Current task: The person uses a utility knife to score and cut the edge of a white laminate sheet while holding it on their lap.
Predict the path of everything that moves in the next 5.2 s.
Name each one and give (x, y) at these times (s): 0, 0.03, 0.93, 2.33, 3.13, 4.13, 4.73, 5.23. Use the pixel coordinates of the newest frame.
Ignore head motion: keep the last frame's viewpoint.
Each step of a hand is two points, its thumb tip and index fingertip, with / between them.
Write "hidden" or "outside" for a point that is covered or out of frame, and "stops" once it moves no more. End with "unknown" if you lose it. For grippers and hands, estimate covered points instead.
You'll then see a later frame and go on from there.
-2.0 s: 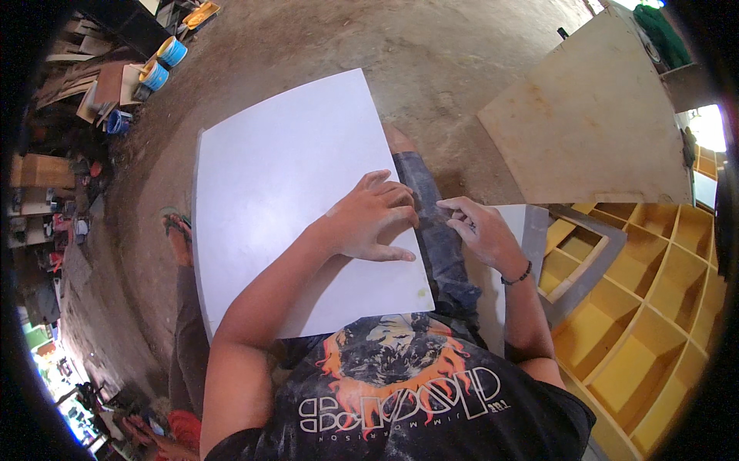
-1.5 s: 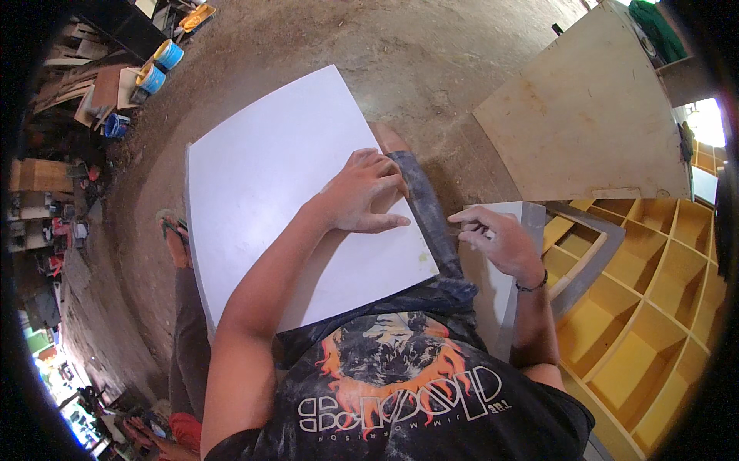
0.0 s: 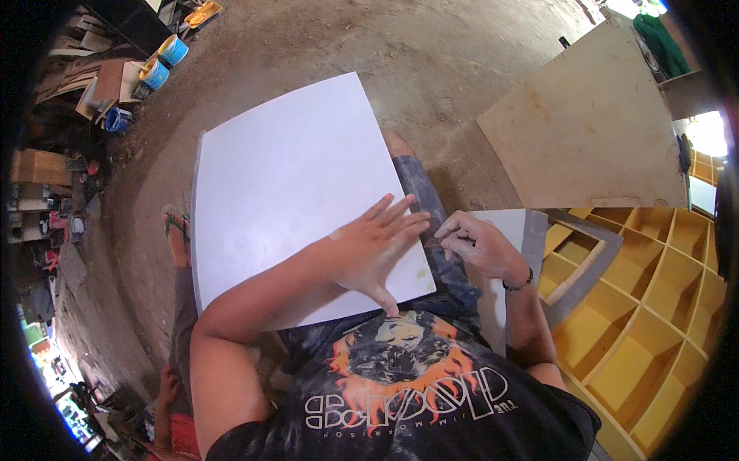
utility knife blade: (436, 242) (436, 241) (421, 228) (424, 246) (425, 236) (425, 242) (430, 245) (429, 254)
left hand: (390, 314)/(419, 222) (391, 311)/(418, 215) (398, 282)/(402, 191) (419, 247)/(407, 242) (419, 242)/(409, 238) (420, 246)/(410, 240) (423, 248)/(416, 245) (421, 253)/(413, 248)
right hand: (449, 243)/(443, 236) (447, 242)/(443, 236) (427, 230)/(430, 226) (428, 247)/(437, 241) (429, 240)/(433, 232) (428, 243)/(437, 237) (433, 245)/(442, 240) (433, 253)/(443, 247)

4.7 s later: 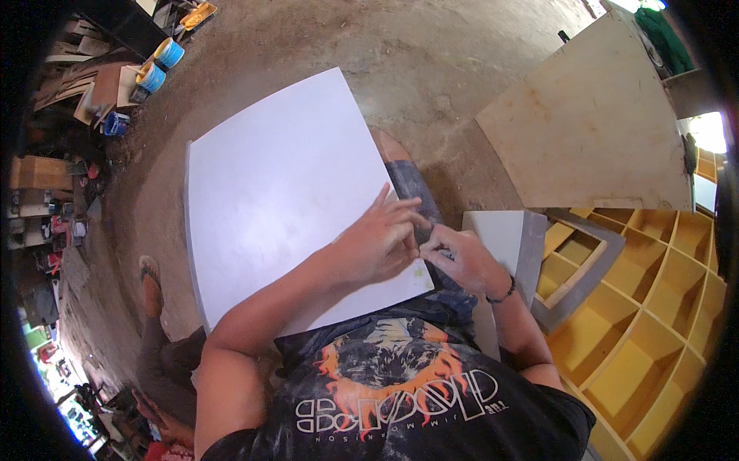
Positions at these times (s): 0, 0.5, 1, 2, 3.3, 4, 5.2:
utility knife blade: (420, 252) (420, 262) (418, 255) (420, 269) (421, 253) (427, 255) (432, 253)
left hand: (414, 255)/(406, 252) (412, 260)/(404, 256) (411, 260)/(405, 257) (414, 271)/(404, 267) (414, 258)/(405, 254) (421, 262)/(411, 257) (412, 246)/(408, 238)
right hand: (423, 253)/(433, 247) (423, 261)/(434, 255) (422, 261)/(430, 255) (424, 270)/(428, 261) (424, 257)/(429, 250) (431, 259)/(436, 252) (438, 252)/(447, 247)

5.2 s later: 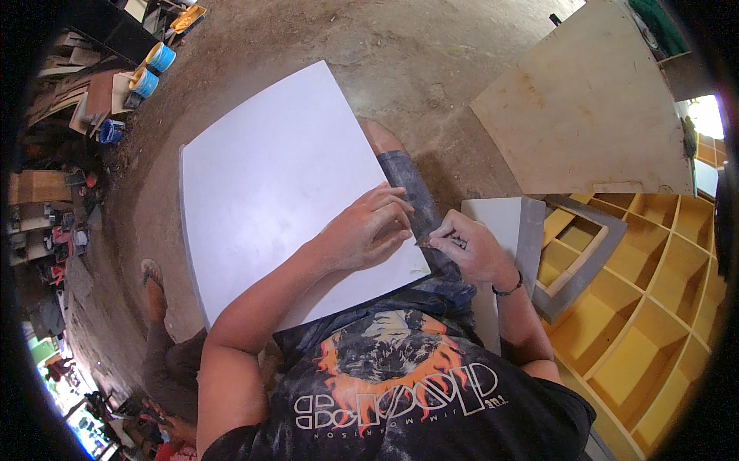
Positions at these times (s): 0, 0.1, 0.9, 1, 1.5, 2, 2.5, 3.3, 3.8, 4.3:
utility knife blade: (427, 243) (434, 232) (447, 219) (445, 218) (444, 217) (432, 231) (427, 238) (424, 217) (430, 214) (437, 219)
left hand: (406, 237)/(402, 229) (412, 248)/(409, 231) (419, 256)/(419, 252) (420, 254)/(419, 250) (414, 243)/(418, 236) (410, 246)/(410, 231) (410, 242)/(411, 225) (405, 230)/(405, 215) stops
right hand: (433, 242)/(442, 237) (443, 234)/(451, 230) (451, 218)/(458, 217) (450, 217)/(457, 217) (450, 216)/(456, 216) (441, 235)/(443, 226) (427, 246)/(427, 236) (435, 216)/(426, 219) (439, 211)/(430, 214) (434, 218)/(443, 224)

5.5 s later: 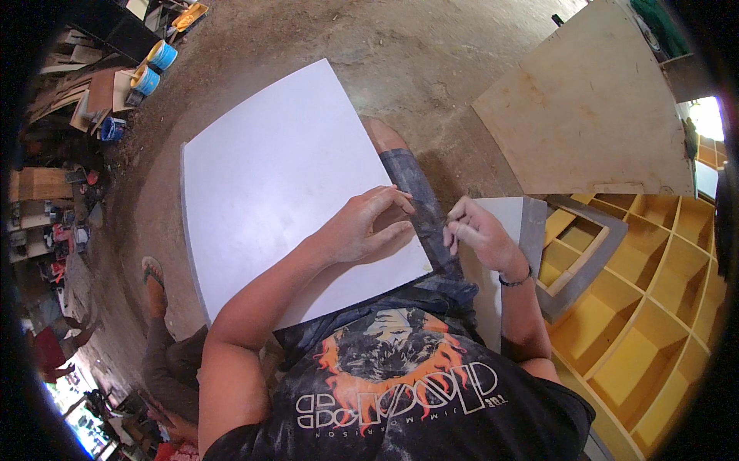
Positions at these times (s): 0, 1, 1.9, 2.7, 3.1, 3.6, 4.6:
utility knife blade: (447, 226) (427, 263) (421, 268) (428, 260) (421, 267) stops
right hand: (453, 223)/(449, 222) (435, 262)/(440, 259) (430, 262)/(434, 259) stops

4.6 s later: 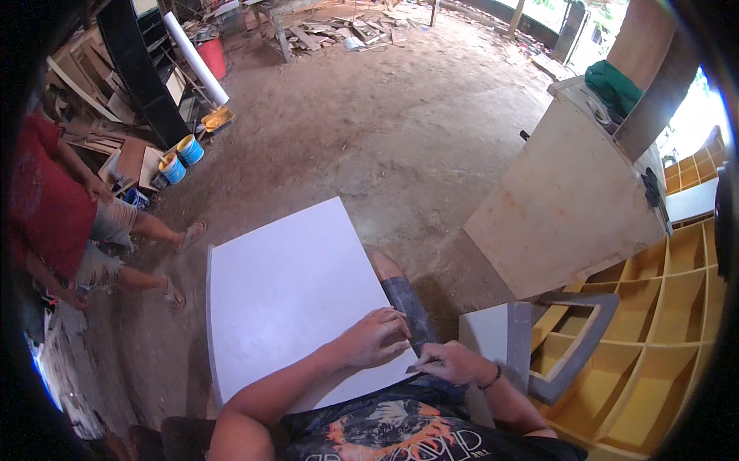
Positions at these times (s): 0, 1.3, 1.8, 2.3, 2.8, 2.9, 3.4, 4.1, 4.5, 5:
utility knife blade: (416, 368) (437, 349) (434, 351) (424, 359) (423, 365) (423, 364) (425, 365) (428, 360) (425, 362) (424, 366)
left hand: (407, 346)/(406, 335) (408, 349)/(406, 336) (409, 377)/(410, 339) (418, 362)/(416, 360) (415, 369)/(413, 370) (416, 368)/(413, 368) (417, 368)/(417, 367) (421, 363)/(418, 364) (420, 365)/(416, 365) (419, 369)/(414, 369)
right hand: (421, 366)/(422, 362) (438, 351)/(439, 349) (435, 351)/(436, 348) (427, 361)/(434, 356) (428, 368)/(434, 364) (427, 367)/(434, 363) (428, 367)/(436, 363) (432, 362)/(434, 360) (430, 363)/(434, 361) (429, 368)/(437, 363)

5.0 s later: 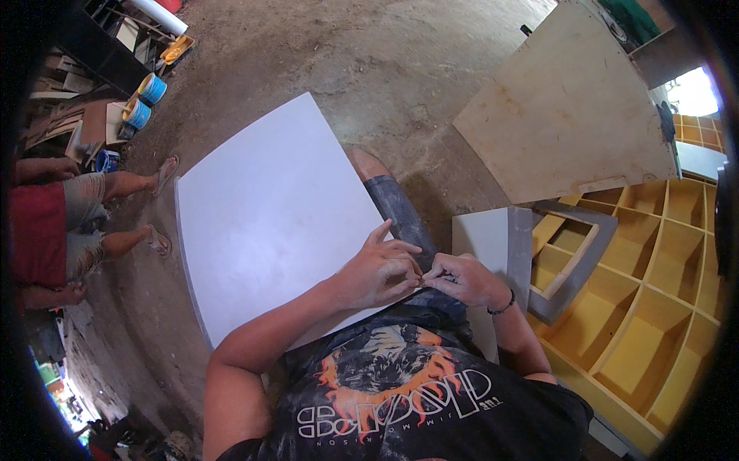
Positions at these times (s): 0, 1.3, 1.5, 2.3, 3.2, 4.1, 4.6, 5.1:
white laminated panel: (282, 224) (278, 223) (282, 221) (289, 220) (298, 225) (318, 221) (316, 221) (312, 225)
utility knife blade: (421, 281) (404, 255) (388, 228) (351, 163) (353, 174) (360, 194) (348, 223) (355, 194)
left hand: (415, 285)/(410, 285) (357, 210)/(350, 179) (337, 198)/(330, 167) (238, 181)/(217, 172) (207, 212)/(196, 222) (221, 205)/(203, 212) (222, 201)/(206, 207) (219, 199)/(207, 210)
right hand: (427, 284)/(436, 277) (411, 254)/(411, 249) (394, 228)/(399, 223) (354, 164)/(363, 159) (358, 178)/(366, 172) (363, 203)/(372, 196) (358, 219)/(367, 210) (358, 208)/(365, 203)

